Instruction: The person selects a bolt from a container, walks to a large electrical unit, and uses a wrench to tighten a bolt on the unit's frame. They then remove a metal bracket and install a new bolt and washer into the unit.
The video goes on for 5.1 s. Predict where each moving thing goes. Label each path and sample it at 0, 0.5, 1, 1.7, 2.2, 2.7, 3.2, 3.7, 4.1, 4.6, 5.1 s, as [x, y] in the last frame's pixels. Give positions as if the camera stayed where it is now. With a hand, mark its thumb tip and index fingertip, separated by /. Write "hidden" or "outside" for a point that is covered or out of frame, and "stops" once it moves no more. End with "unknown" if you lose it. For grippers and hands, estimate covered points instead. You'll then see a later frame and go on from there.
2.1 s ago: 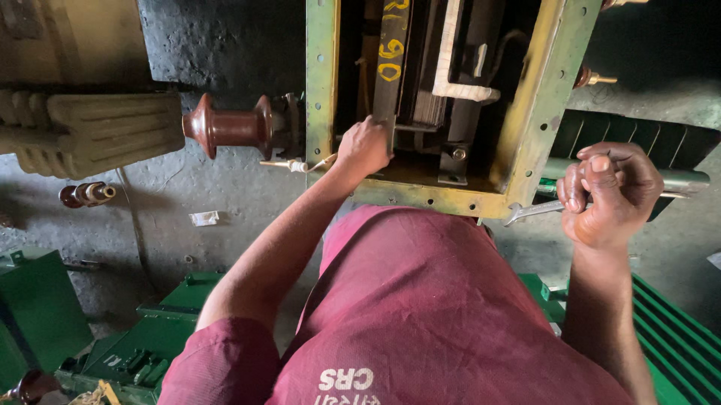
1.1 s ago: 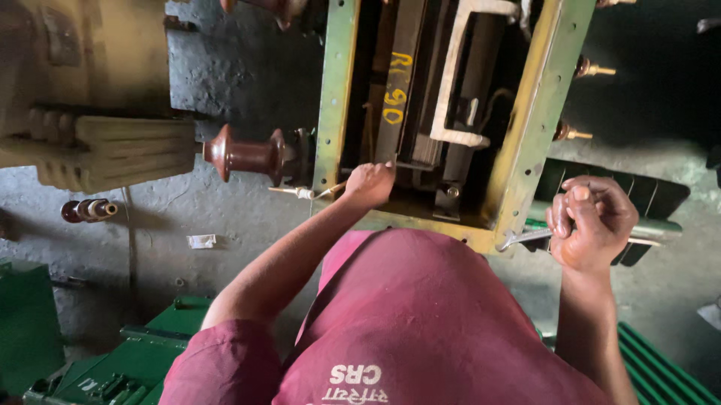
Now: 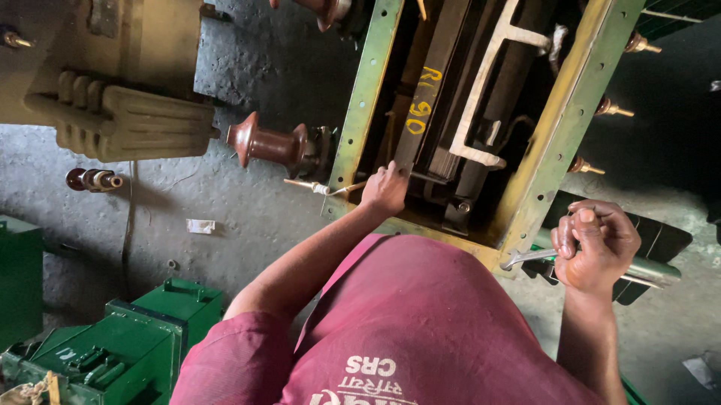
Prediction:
steel open-ended wrench: [552, 253] [552, 254] [555, 254] [552, 257] [558, 258] [555, 259] [485, 209] [447, 201] [440, 201] [432, 179] [429, 171]
left hand: [401, 192]/[399, 180] [403, 193]/[401, 181] [406, 185]/[399, 180] [401, 194]/[398, 182] [399, 176]/[395, 170] [416, 145]/[413, 130] [435, 219]/[442, 199] [415, 195]/[420, 185] [384, 188]/[388, 178] [394, 189]/[391, 183] [392, 192]/[389, 183]
right hand: [587, 214]/[576, 217] [585, 215]/[573, 217] [587, 215]/[576, 216] [586, 220]/[574, 223] [591, 221]/[578, 223] [594, 221]/[582, 224] [554, 180]/[530, 177] [458, 212]/[461, 197] [451, 207]/[454, 201] [446, 181]/[450, 174] [434, 165]/[446, 161]

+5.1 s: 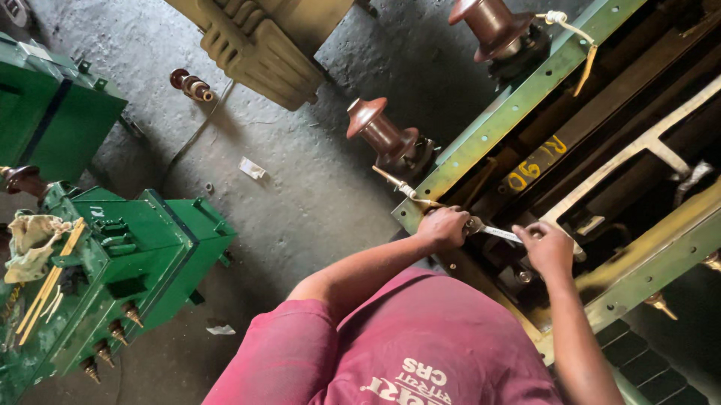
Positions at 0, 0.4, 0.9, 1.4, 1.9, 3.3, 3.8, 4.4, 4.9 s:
steel open-ended wrench: [504, 234] [514, 239] [507, 243] [503, 249] [502, 248] hidden [456, 240] [504, 221] [518, 262]
left hand: [462, 234]/[463, 225] [477, 237]/[479, 222] [473, 241]/[469, 225] [470, 251]/[463, 239] [468, 251]/[463, 237] [452, 242]/[452, 233] [400, 245]/[408, 233] [435, 247]/[441, 231] [442, 255]/[446, 237]
right hand: [512, 231]/[524, 233] [556, 215]/[555, 217] [582, 235]/[558, 235] [573, 241]/[554, 244] [575, 238]/[552, 242] [426, 214]/[428, 208] [413, 258]/[416, 250] [523, 218]/[532, 217] [552, 260]/[561, 268]

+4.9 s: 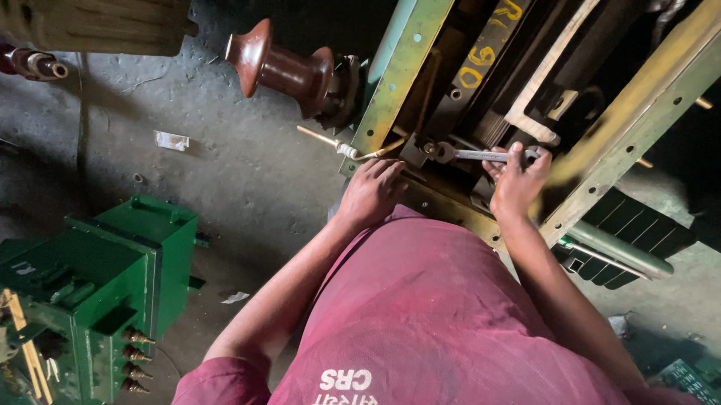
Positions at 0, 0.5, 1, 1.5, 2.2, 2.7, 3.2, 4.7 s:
steel open-ended wrench: [484, 155] [481, 143] [460, 135] [431, 124] [483, 161] [474, 163] [469, 129] [479, 166]
left hand: [405, 186]/[403, 165] [405, 187]/[404, 163] [403, 185]/[404, 164] [403, 176]/[404, 155] [460, 99]/[436, 122] [450, 120]/[438, 122] [447, 116]/[442, 119] [455, 111]/[445, 113]
right hand: [518, 142]/[529, 147] [512, 126]/[525, 125] [426, 128]/[409, 113] [424, 128]/[431, 117] [517, 151]/[523, 155] [501, 156]/[503, 163] [465, 125]/[471, 112] [422, 150]/[426, 154]

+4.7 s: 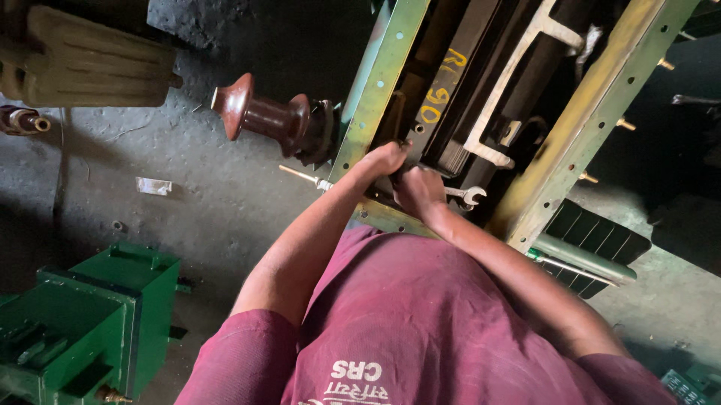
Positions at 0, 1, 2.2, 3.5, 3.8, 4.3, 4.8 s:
steel open-ended wrench: [448, 191] [455, 206] [459, 213] [460, 214] [460, 215] [455, 212] [453, 213]
left hand: [422, 144]/[414, 147] [406, 157]/[403, 151] [381, 157]/[391, 142] [407, 168]/[406, 160] [399, 176]/[395, 162] [385, 174]/[384, 157] [395, 176]/[383, 168]
right hand: [396, 181]/[400, 183] [404, 189]/[411, 169] [406, 190]/[419, 172] [406, 193]/[418, 169] [406, 192]/[413, 169] [394, 188]/[405, 165] [395, 192]/[406, 164]

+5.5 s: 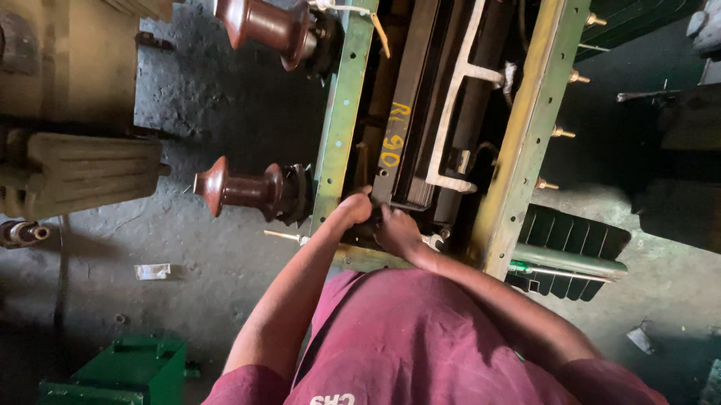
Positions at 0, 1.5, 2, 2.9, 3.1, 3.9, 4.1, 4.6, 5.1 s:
steel open-ended wrench: [427, 240] [430, 240] [430, 239] [430, 240] [428, 238] [396, 224] [406, 211] [425, 227] [434, 228]
left hand: [370, 220]/[356, 214] [371, 226]/[363, 204] [376, 215]/[361, 208] [371, 220]/[360, 212] [374, 216]/[364, 212] [378, 207]/[382, 191] [385, 206]/[384, 196] [396, 183]/[385, 194] [396, 184]/[390, 200]
right hand: [376, 229]/[381, 208] [380, 231]/[376, 212] [378, 230]/[384, 214] [380, 230]/[379, 209] [380, 229]/[375, 216] [388, 222]/[389, 212] [398, 217]/[401, 212] [380, 226]/[379, 211] [382, 231]/[389, 206]

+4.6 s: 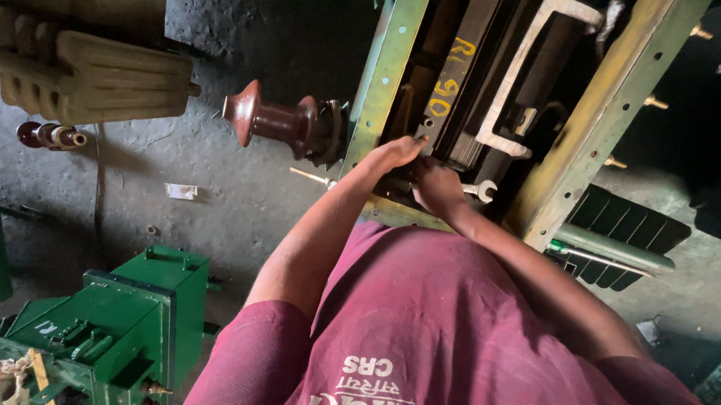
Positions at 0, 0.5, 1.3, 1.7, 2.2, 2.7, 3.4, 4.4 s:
steel open-ended wrench: [462, 188] [472, 190] [411, 212] [416, 208] [516, 232] [511, 249] [517, 256] [518, 262]
slotted metal angle bracket: hidden hidden [395, 183] [402, 183] [486, 176] [481, 194] [488, 197] [491, 201]
left hand: [438, 135]/[422, 145] [439, 136]/[427, 153] [433, 130]/[413, 140] [432, 124]/[416, 139] [414, 126]/[412, 150] [412, 126]/[412, 147] [407, 118]/[406, 134] [411, 127]/[405, 139]
right hand: [413, 179]/[415, 164] [414, 185]/[426, 160] [401, 201]/[397, 193] [407, 203]/[404, 199] [493, 196]/[492, 182] [491, 215]/[479, 208] [497, 221]/[486, 211] [498, 226]/[486, 217]

